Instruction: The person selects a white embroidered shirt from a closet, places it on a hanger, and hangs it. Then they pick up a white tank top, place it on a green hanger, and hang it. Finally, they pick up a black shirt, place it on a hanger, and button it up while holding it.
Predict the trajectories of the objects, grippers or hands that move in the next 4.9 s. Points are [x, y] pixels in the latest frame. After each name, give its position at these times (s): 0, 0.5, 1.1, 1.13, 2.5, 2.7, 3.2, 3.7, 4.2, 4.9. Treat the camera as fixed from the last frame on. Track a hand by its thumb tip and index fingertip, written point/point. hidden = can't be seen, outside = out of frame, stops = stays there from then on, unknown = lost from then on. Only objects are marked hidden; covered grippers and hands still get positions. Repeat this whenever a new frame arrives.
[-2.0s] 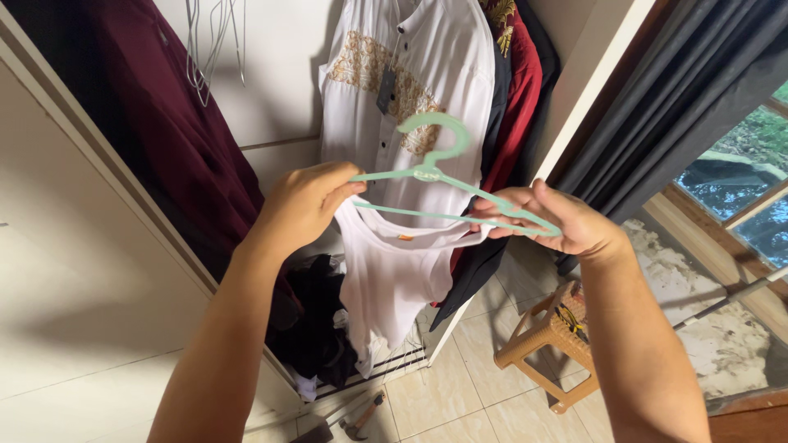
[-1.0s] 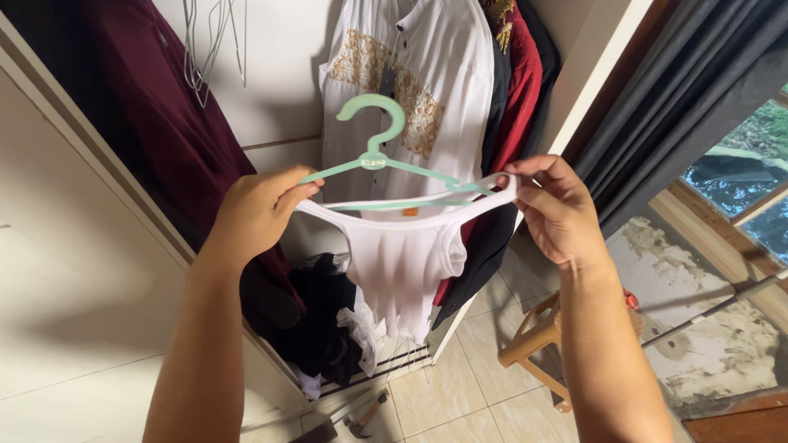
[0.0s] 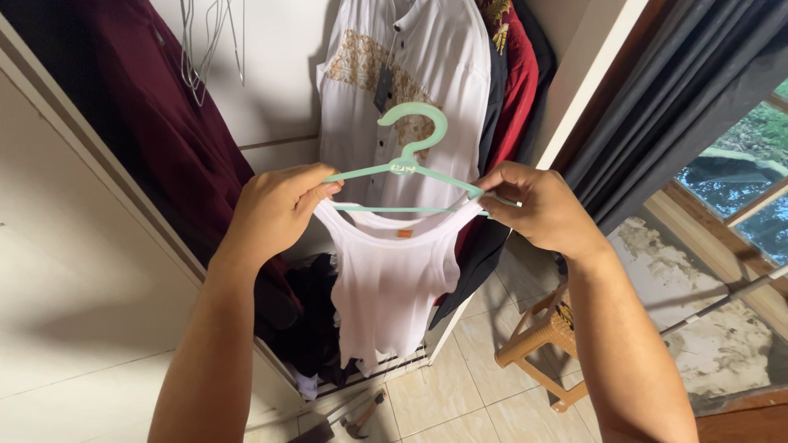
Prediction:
green plastic hanger: [403, 176] [397, 174] [396, 170] [396, 170] [423, 133] [433, 115] [419, 57] outside outside outside
white tank top: [392, 277] [391, 276] [388, 284] [387, 284] [406, 259] [407, 257] [396, 242] [395, 154] [398, 134] [382, 126]
left hand: [335, 188]/[335, 179] [332, 187]/[334, 179] [329, 182]/[332, 174] [329, 181]/[332, 173] [379, 304]/[376, 293] [370, 319]/[371, 315] [355, 352]/[353, 348] [345, 349]/[344, 343] [343, 353]/[344, 347] [343, 357]/[344, 352]
right hand: [484, 204]/[478, 193] [482, 212]/[476, 173] [486, 207]/[488, 192] [487, 208]/[487, 191] [517, 197]/[506, 193] [525, 179]/[514, 178] [498, 126]/[498, 126] [474, 29]/[478, 31] outside outside

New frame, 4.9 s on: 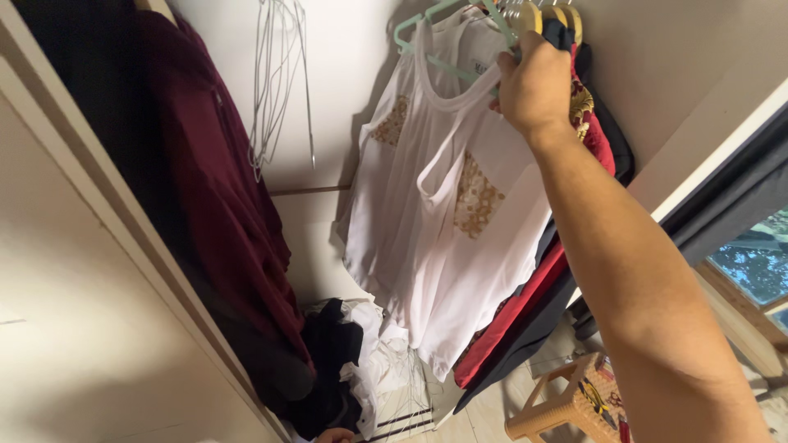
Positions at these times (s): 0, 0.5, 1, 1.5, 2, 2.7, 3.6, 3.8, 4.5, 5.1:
green plastic hanger: [465, 18] [467, 27] [461, 26] [462, 85] stops
white tank top: [425, 185] [426, 192] [419, 188] [424, 186] [421, 176] [404, 180] [425, 192] [423, 188] [427, 179] [438, 166]
left hand: [360, 418]/[362, 411] [362, 421]/[364, 417] [365, 423]/[368, 417] [378, 429]/[379, 421] [372, 425]/[374, 420] [374, 391]/[379, 384] [360, 375]/[363, 368] [359, 375]/[362, 368] [349, 386]/[353, 380] [361, 313]/[361, 300]
right hand: [498, 51]/[509, 60] [502, 66]/[517, 63] [490, 102]/[510, 65] [396, 261]/[421, 241] [405, 250]/[427, 236] [373, 243]/[372, 240] [411, 255]/[419, 246] [406, 244]/[416, 247] [402, 274]/[395, 265] [368, 235]/[356, 217]

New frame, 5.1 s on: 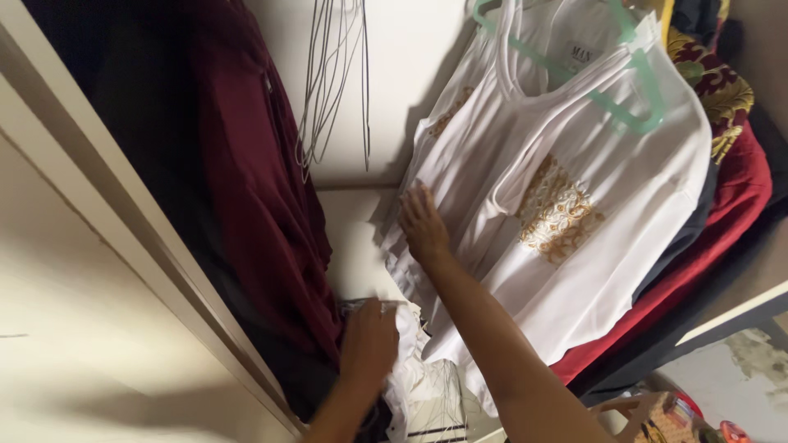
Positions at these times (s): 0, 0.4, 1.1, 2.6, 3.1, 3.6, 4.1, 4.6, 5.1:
white tank top: [499, 172] [513, 190] [533, 195] [521, 209] [517, 189] [492, 212] [492, 212] [492, 212] hidden
maroon jacket: [265, 185] [263, 195] [223, 193] [236, 208] [202, 188] [336, 318] stops
white shirt with gold embroidery: [554, 215] [560, 227] [580, 230] [601, 225] [571, 220] [534, 311] stops
left hand: [389, 327]/[391, 311] [325, 253]/[312, 223] [288, 240]/[264, 211] [170, 152]/[166, 51] [297, 187]/[285, 150] [356, 328]/[344, 308] [371, 429]/[367, 421] [365, 383]/[351, 375] [366, 356]/[345, 345]
right hand: [407, 237]/[397, 215] [461, 242]/[459, 227] [492, 239]/[481, 227] [520, 196]/[511, 161] [481, 190]/[477, 168] [451, 314]/[450, 298] [475, 393]/[480, 385] outside [441, 432]/[441, 425]

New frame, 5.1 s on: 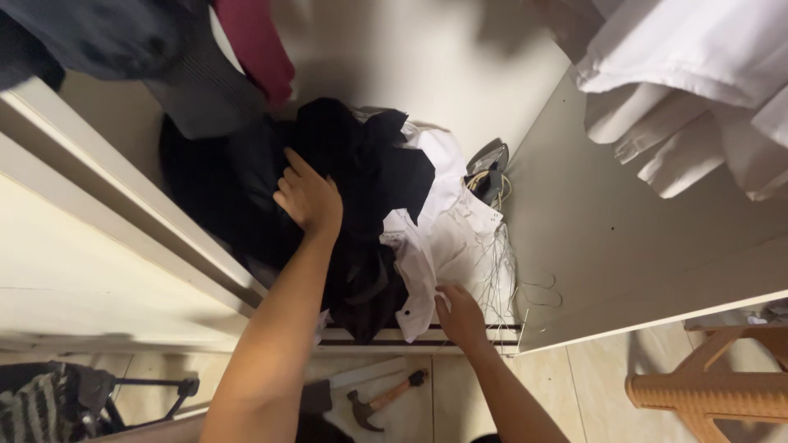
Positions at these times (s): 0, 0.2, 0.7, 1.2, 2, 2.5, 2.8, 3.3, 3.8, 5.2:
black shirt: [320, 172] [312, 160] [339, 186] [356, 210] [376, 263] [370, 270] [338, 268] [342, 253] [348, 225] [380, 269]
thin wire hanger: [502, 281] [502, 281] [502, 281] [502, 281] [489, 263] [486, 268] [492, 263] hidden hidden [489, 263]
left hand: [328, 178]/[290, 153] [320, 171]/[301, 160] [328, 121]/[309, 103] [326, 101]/[327, 86] [333, 165]/[341, 157] [361, 186]/[370, 176] [401, 146]/[413, 134] [491, 322]/[509, 289] [305, 202]/[263, 202] [280, 196]/[280, 173]
right hand: [439, 299]/[439, 290] [440, 290]/[443, 281] [426, 275]/[428, 262] [415, 288]/[416, 267] [483, 278]/[486, 285] [469, 278]/[468, 279] [473, 271]/[478, 278] [389, 208]/[369, 208] [465, 209]/[434, 197] [474, 283]/[475, 295]

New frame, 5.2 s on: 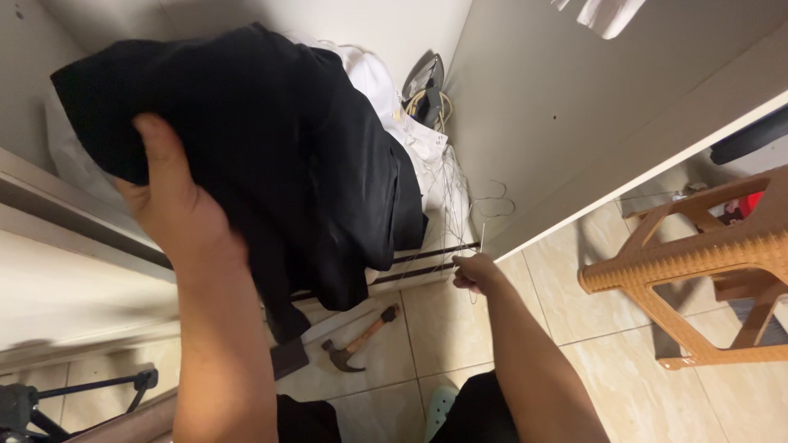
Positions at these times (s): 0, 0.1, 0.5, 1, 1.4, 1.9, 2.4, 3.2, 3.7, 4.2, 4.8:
black shirt: [277, 154] [275, 156] [287, 162] [309, 116] outside hidden hidden hidden hidden hidden hidden
thin wire hanger: [465, 228] [461, 232] [454, 232] [455, 231] [483, 230] [559, 338] outside hidden hidden hidden hidden
left hand: [147, 126]/[147, 99] [153, 130]/[155, 100] [192, 126]/[182, 97] [220, 49]/[216, 23] outside unknown
right hand: [454, 257]/[458, 270] [449, 261]/[452, 270] [434, 257]/[432, 262] [431, 244]/[426, 246] [449, 250]/[439, 261] [533, 358]/[520, 384] outside unknown

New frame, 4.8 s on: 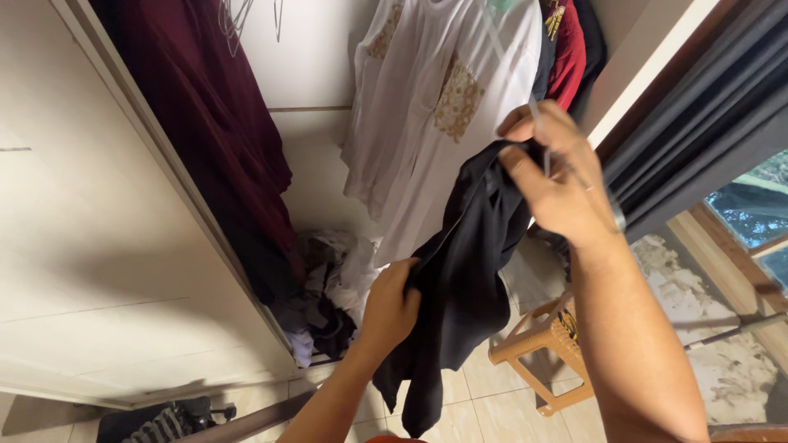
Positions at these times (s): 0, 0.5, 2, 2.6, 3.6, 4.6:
black shirt: [462, 277] [425, 271] [374, 295] [390, 306] [388, 304] [374, 323]
thin wire hanger: [542, 129] [620, 125] [448, 303] [450, 301] [472, 297] [468, 253]
left hand: [414, 286]/[415, 259] [331, 214]/[337, 206] [431, 165]/[428, 161] [452, 183]/[446, 179] [462, 298]/[478, 283] [421, 215]/[424, 204]
right hand: [507, 157]/[514, 148] [578, 177]/[583, 175] [469, 303]/[432, 310] [445, 294]/[414, 297] [468, 294]/[444, 296] [474, 311]/[460, 293]

